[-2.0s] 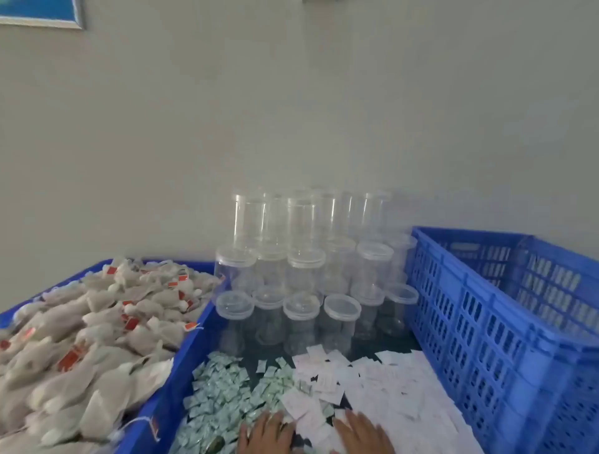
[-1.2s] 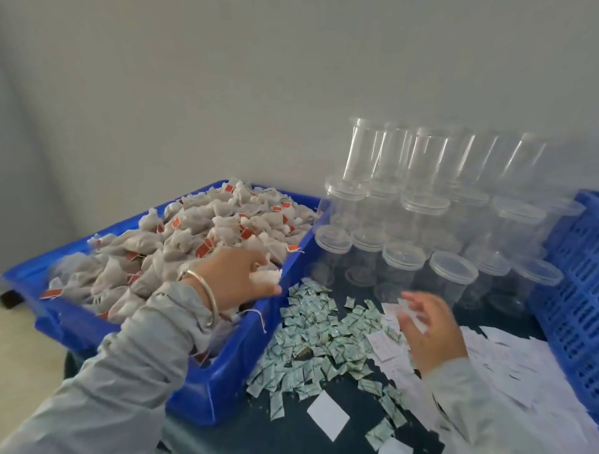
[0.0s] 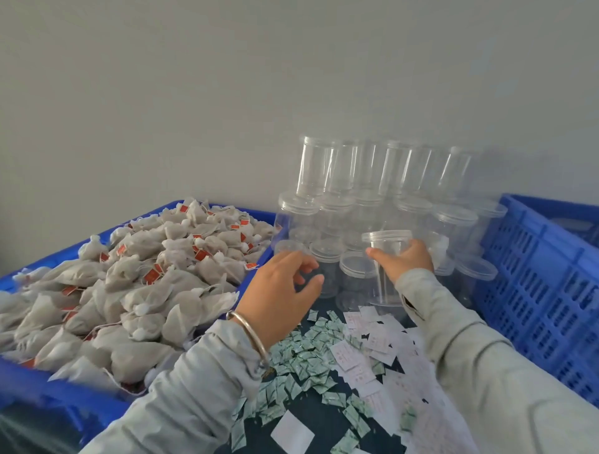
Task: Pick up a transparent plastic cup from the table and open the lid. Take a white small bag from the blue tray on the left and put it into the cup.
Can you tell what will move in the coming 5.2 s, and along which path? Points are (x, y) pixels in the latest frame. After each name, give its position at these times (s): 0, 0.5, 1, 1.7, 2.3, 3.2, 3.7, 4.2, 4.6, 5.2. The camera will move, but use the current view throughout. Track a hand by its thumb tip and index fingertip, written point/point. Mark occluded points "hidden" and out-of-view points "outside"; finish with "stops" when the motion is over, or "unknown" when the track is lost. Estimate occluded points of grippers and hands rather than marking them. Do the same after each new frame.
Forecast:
clear plastic cup: (389, 270) (399, 282) (361, 366) (414, 354) (358, 385) (288, 370) (289, 377) (285, 377) (287, 380) (292, 378)
clear round lid: (387, 237) (392, 247) (352, 339) (307, 335) (293, 317) stops
white tea bag with red tag: (215, 305) (215, 305) (215, 305) (215, 305) (216, 304) (287, 321) hidden hidden hidden hidden
white tea bag with red tag: hidden hidden hidden hidden hidden hidden (195, 299) (217, 275) (279, 374) (280, 383)
left hand: (319, 272)/(318, 263) (335, 291)/(331, 273) (380, 347)/(352, 307) (287, 325)/(285, 325) (211, 291)/(209, 273) (281, 324)/(286, 321) (204, 299)/(188, 282) (209, 260)/(212, 258) (261, 321)/(274, 310) (190, 305)/(188, 315)
right hand: (367, 247)/(404, 240) (377, 266)/(396, 248) (346, 401)/(352, 326) (382, 376)/(421, 329) (330, 415)/(358, 350) (254, 392)/(285, 330) (251, 424)/(293, 336) (250, 419)/(291, 337) (249, 421)/(289, 339) (259, 413)/(299, 344)

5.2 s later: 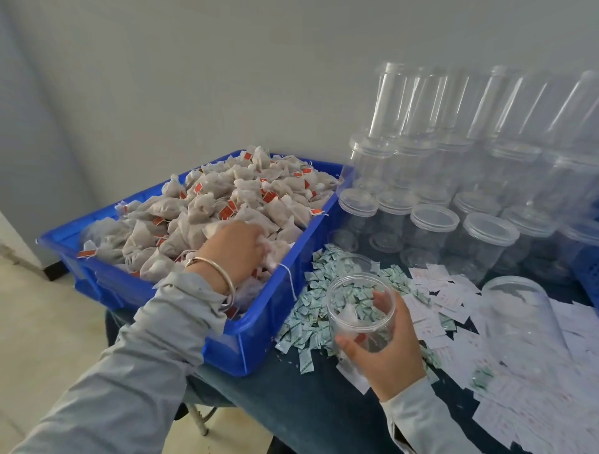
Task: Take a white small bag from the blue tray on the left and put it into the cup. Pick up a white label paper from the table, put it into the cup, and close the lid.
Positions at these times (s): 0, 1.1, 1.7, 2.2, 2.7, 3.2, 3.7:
clear plastic cup: (362, 318) (378, 316) (372, 317) (417, 313) (416, 336) (394, 335) (404, 341)
white tea bag with red tag: (265, 248) (378, 320) (372, 322) hidden hidden hidden hidden
white tea bag with red tag: hidden (237, 199) (340, 238) (423, 300) (427, 339) (400, 340) (410, 346)
small green sachet: hidden hidden hidden hidden (336, 308) (348, 276) hidden
left hand: (264, 239)/(262, 249) (236, 213)/(241, 202) (338, 218)/(342, 218) (343, 238)/(349, 234) (327, 302)/(329, 301) (341, 270)/(344, 270) (430, 354)/(387, 294)
right hand: (331, 344)/(370, 288) (349, 358)/(381, 300) (347, 358)/(382, 299) (374, 344)/(430, 292) (378, 360)/(439, 314) (360, 370)/(408, 315) (443, 342)/(444, 319)

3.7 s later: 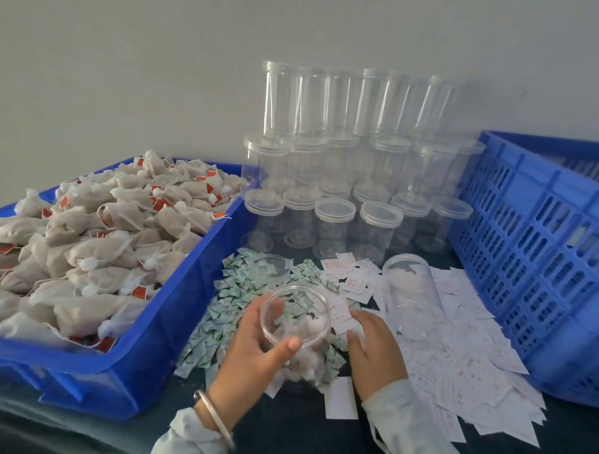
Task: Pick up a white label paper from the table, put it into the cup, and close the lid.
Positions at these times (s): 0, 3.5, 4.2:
clear plastic cup: (413, 297) (335, 303) (87, 413)
clear round lid: (406, 265) (335, 263) (130, 334)
left hand: (317, 344)/(283, 291) (350, 301)/(320, 267) (103, 394)/(140, 282)
right hand: (345, 327)/(346, 304) (556, 215)/(521, 219) (93, 420)/(133, 327)

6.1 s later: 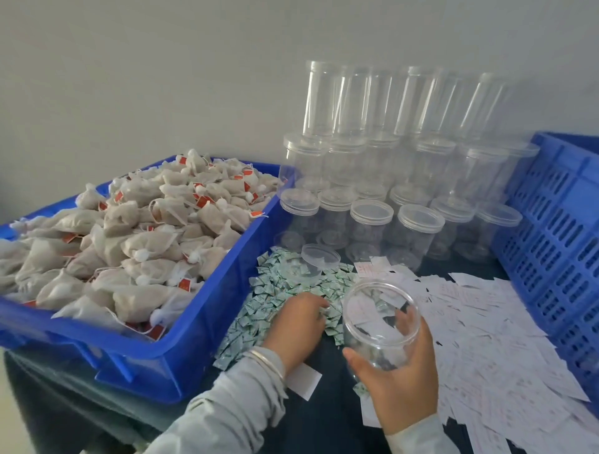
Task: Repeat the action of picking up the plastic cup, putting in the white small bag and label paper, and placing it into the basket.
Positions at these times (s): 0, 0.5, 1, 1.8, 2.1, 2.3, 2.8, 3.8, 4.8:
clear plastic cup: (379, 330) (368, 336) (347, 317) (281, 303) (286, 301) stops
white tea bag with red tag: hidden hidden hidden (204, 217) (288, 315) (287, 321) (289, 322) hidden hidden
white tea bag with red tag: hidden hidden hidden hidden hidden (210, 197) (217, 190) (289, 322) (289, 321)
white tea bag with red tag: hidden hidden hidden hidden hidden hidden hidden (235, 219) (283, 268)
small green sachet: (327, 310) (325, 305) (338, 277) hidden hidden hidden hidden hidden hidden
left hand: (320, 311)/(331, 306) (324, 304)/(328, 304) (347, 276)/(342, 265) (219, 219)/(214, 205) (236, 205)/(236, 201) (215, 220)/(218, 204) (203, 181)/(209, 185) (220, 222)/(227, 193) (271, 237)/(283, 221)
right hand: (339, 360)/(391, 302) (329, 364)/(378, 311) (308, 351)/(352, 289) (248, 346)/(290, 279) (251, 353)/(291, 290) (254, 356)/(296, 286) (255, 351)/(300, 283) (252, 348)/(301, 286) (253, 346)/(300, 288)

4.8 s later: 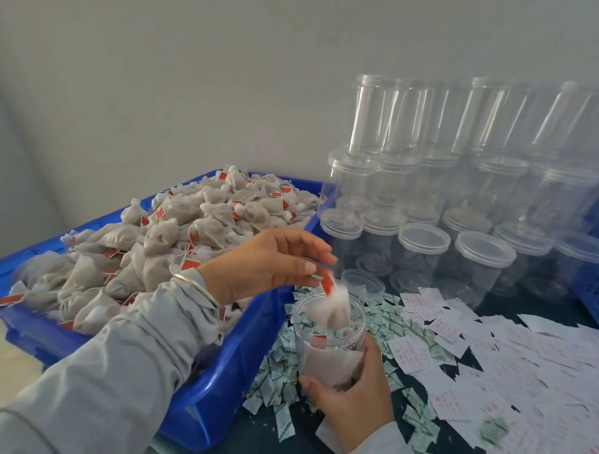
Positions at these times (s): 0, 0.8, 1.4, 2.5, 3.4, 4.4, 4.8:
clear plastic cup: (329, 341) (331, 341) (330, 342) (331, 340) (331, 341) (414, 328) (400, 324)
white tea bag with red tag: (330, 307) (336, 353) (338, 354) hidden hidden hidden hidden
white tea bag with red tag: hidden (269, 253) (304, 237) (332, 346) (331, 348) hidden hidden
white tea bag with red tag: hidden hidden hidden (267, 253) (329, 280) (420, 338) (404, 336)
left hand: (316, 269)/(332, 252) (263, 265)/(259, 273) (295, 229)/(303, 234) (264, 258)/(262, 250) (314, 251)/(315, 246) (336, 309)/(351, 302) (335, 299)/(341, 300)
right hand: (291, 392)/(343, 324) (292, 392)/(342, 323) (294, 394)/(338, 323) (293, 388)/(342, 324) (298, 396)/(340, 328) (357, 354)/(426, 321) (356, 351)/(418, 319)

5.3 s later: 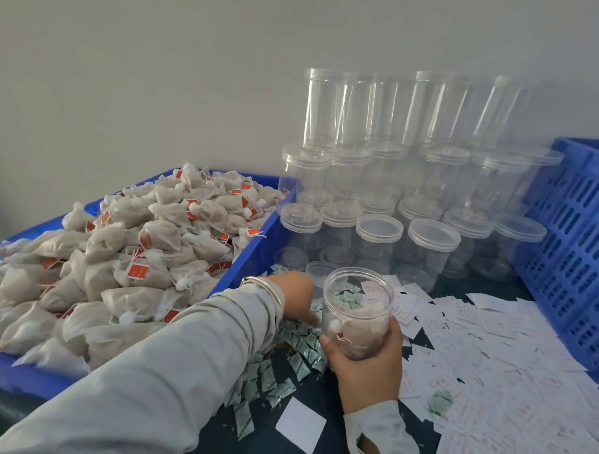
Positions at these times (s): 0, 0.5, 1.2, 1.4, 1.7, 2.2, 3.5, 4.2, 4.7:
clear plastic cup: (357, 313) (350, 313) (375, 285) (389, 279) (387, 275) (378, 255) (394, 207) outside outside
white tea bag with red tag: (360, 324) (354, 323) (383, 285) (398, 278) (395, 272) (386, 251) hidden hidden hidden
small green sachet: (315, 310) (324, 259) hidden hidden hidden hidden hidden hidden hidden
white paper label: hidden hidden hidden hidden (433, 327) (419, 295) (398, 199) hidden hidden
left hand: (317, 318)/(303, 308) (323, 254)/(318, 255) (386, 311)/(382, 249) (406, 300)/(386, 242) (407, 291)/(381, 244) (398, 264)/(370, 228) (413, 221)/(399, 188) outside outside
right hand: (314, 344)/(371, 305) (310, 343)/(369, 305) (362, 312)/(395, 264) (428, 308)/(437, 285) (413, 327)/(422, 313) (420, 283)/(417, 284) (393, 195)/(389, 202) outside outside

